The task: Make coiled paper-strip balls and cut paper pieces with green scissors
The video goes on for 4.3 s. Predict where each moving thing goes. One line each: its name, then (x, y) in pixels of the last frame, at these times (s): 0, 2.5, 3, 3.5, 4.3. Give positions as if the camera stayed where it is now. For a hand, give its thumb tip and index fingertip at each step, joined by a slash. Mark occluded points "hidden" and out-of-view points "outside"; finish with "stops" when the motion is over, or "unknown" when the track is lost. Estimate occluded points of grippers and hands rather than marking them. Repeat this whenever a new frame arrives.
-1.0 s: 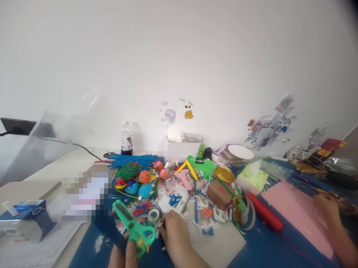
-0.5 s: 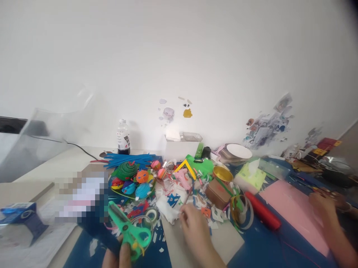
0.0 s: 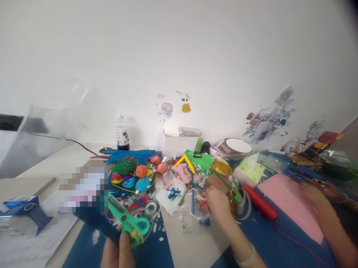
green scissors: (129, 221) hidden hidden (188, 198) (188, 198)
small clear plastic bag: hidden (171, 182) (169, 179) (171, 177) (177, 176)
right hand: (208, 192)/(207, 194) (181, 192)/(178, 182) (172, 190)/(171, 184) (179, 175)/(175, 175) (183, 171)/(179, 170)

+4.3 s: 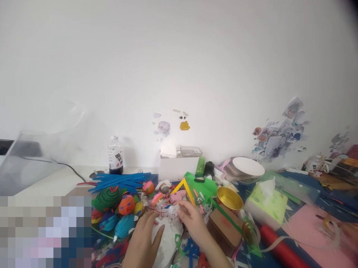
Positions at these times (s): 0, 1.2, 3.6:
small clear plastic bag: (169, 214) (164, 212) (164, 223)
left hand: (161, 225)/(159, 213) (166, 227)/(160, 226) unknown
right hand: (177, 209)/(173, 206) (169, 219)/(169, 223) (164, 233)/(161, 219)

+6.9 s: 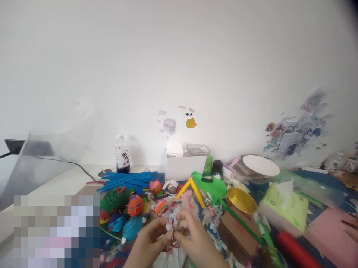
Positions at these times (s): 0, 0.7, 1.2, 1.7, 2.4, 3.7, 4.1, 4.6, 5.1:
small clear plastic bag: (173, 223) (172, 217) (173, 214) (172, 210) (170, 207) (169, 209) (172, 205) (174, 205) (158, 213)
left hand: (174, 229)/(173, 228) (173, 231)/(174, 224) (169, 229)/(171, 231) (175, 225)/(169, 236) (174, 232)/(172, 239) unknown
right hand: (179, 233)/(176, 223) (176, 225)/(177, 240) (174, 224)/(175, 237) (174, 223)/(177, 235) (173, 228)/(174, 229) (170, 231)/(172, 231) (176, 226)/(176, 232) (185, 216)/(179, 212) (172, 228)/(166, 224)

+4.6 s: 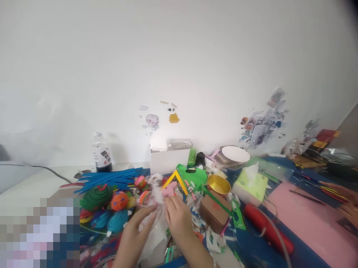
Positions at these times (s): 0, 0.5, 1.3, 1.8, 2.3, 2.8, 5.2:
small clear plastic bag: (157, 197) (141, 206) (139, 207) (145, 206) (150, 210) (152, 205) (164, 210)
left hand: (156, 214)/(157, 209) (155, 209)/(154, 230) (158, 213)/(156, 226) (150, 215)/(152, 212) (157, 225)/(157, 230) (160, 223)/(166, 219) (159, 217)/(161, 211)
right hand: (168, 205)/(162, 202) (155, 216)/(150, 215) (161, 210)/(152, 210) (150, 226)/(145, 233) (160, 208)/(158, 212) (158, 207)/(154, 206) unknown

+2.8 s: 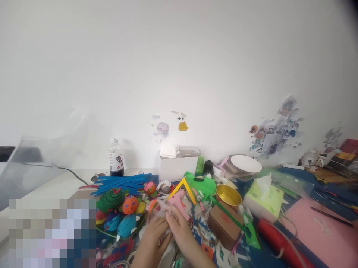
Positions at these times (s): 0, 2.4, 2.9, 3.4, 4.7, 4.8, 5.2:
small clear plastic bag: (163, 210) (174, 215) (175, 215) (185, 217) (187, 222) stops
left hand: (170, 229)/(175, 225) (169, 222)/(171, 216) (165, 219)/(166, 218) (171, 227)/(169, 218) (177, 231)/(175, 232) (177, 230)/(176, 240) (178, 231)/(178, 242)

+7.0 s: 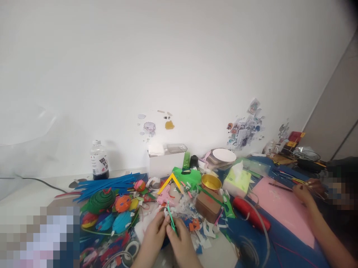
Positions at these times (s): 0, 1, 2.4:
green scissors: (172, 220) (173, 221) (177, 226)
right hand: (168, 224)/(165, 219) (176, 218)/(170, 231) (172, 230)/(168, 219)

